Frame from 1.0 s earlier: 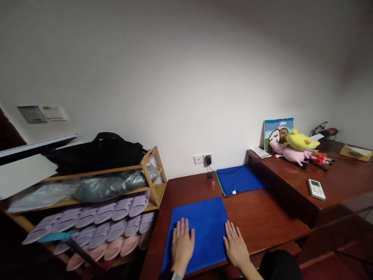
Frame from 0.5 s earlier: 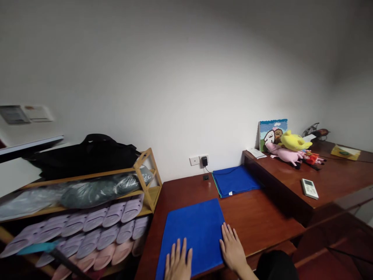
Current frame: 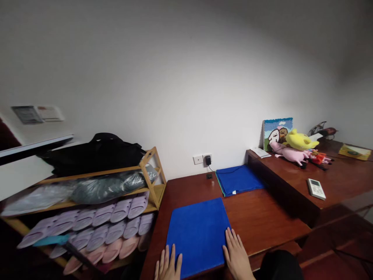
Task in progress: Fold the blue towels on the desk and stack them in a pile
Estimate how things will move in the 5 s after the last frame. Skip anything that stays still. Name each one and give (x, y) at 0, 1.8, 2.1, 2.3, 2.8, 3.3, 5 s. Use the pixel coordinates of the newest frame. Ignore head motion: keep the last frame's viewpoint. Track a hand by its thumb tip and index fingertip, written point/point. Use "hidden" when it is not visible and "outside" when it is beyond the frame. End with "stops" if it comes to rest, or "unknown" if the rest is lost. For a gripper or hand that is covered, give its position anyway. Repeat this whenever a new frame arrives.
right hand: (224, 246)/(225, 231) (228, 201)/(227, 193) (226, 208)/(226, 199) (220, 226)/(222, 214) (216, 209)/(218, 201) (216, 210)/(218, 201) (228, 246)/(224, 229)

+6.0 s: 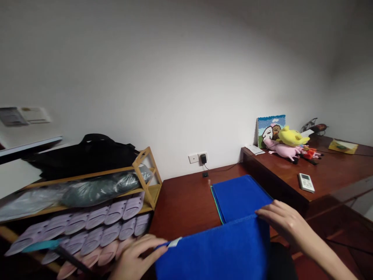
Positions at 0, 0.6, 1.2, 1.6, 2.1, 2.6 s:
blue towel: (216, 253) (238, 160) (242, 193) (241, 194) (241, 191) (241, 191)
left hand: (171, 241)/(171, 242) (215, 157)/(214, 158) (227, 219)/(230, 220) (226, 223)/(229, 220) (176, 230)/(177, 221) (179, 228)/(178, 221)
right hand: (265, 220)/(254, 214) (266, 149)/(263, 148) unknown

